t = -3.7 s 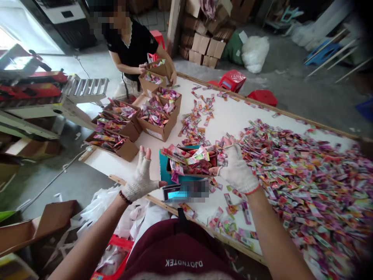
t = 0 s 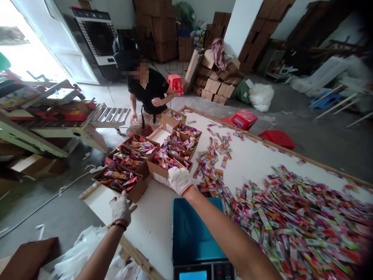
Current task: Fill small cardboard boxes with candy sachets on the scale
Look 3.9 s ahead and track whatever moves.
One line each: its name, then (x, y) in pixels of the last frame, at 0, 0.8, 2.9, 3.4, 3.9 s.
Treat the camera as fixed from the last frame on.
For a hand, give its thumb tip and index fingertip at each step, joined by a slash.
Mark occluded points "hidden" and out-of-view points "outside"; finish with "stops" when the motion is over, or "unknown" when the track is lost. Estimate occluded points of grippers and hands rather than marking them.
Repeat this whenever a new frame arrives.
small cardboard box of candy sachets: (119, 184) hidden hidden (141, 155) (141, 155)
right hand: (170, 175)/(170, 174) (179, 184)/(178, 176) outside (238, 267)/(236, 266) outside/(265, 266)

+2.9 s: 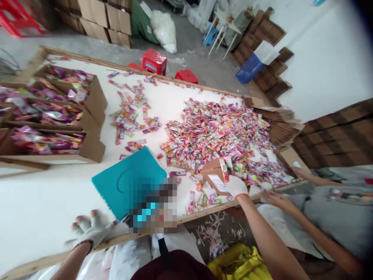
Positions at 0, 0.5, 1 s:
small cardboard box of candy sachets: (218, 177) (125, 207) (80, 262)
right hand: (222, 179)/(224, 178) (158, 186)/(159, 186) (166, 183)/(164, 172)

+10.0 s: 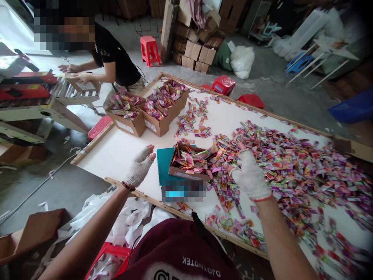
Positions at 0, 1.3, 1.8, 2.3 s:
left hand: (156, 153)/(153, 147) (231, 157)/(245, 150) (167, 145)/(167, 141) (161, 148)/(160, 145)
right hand: (227, 164)/(238, 143) (264, 164)/(272, 145) unknown

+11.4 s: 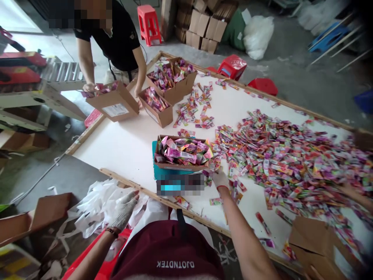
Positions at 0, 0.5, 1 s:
left hand: (140, 195)/(139, 192) (143, 188)/(144, 185) (185, 175)/(184, 162)
right hand: (214, 170)/(214, 172) (226, 171)/(225, 173) (189, 169)/(192, 159)

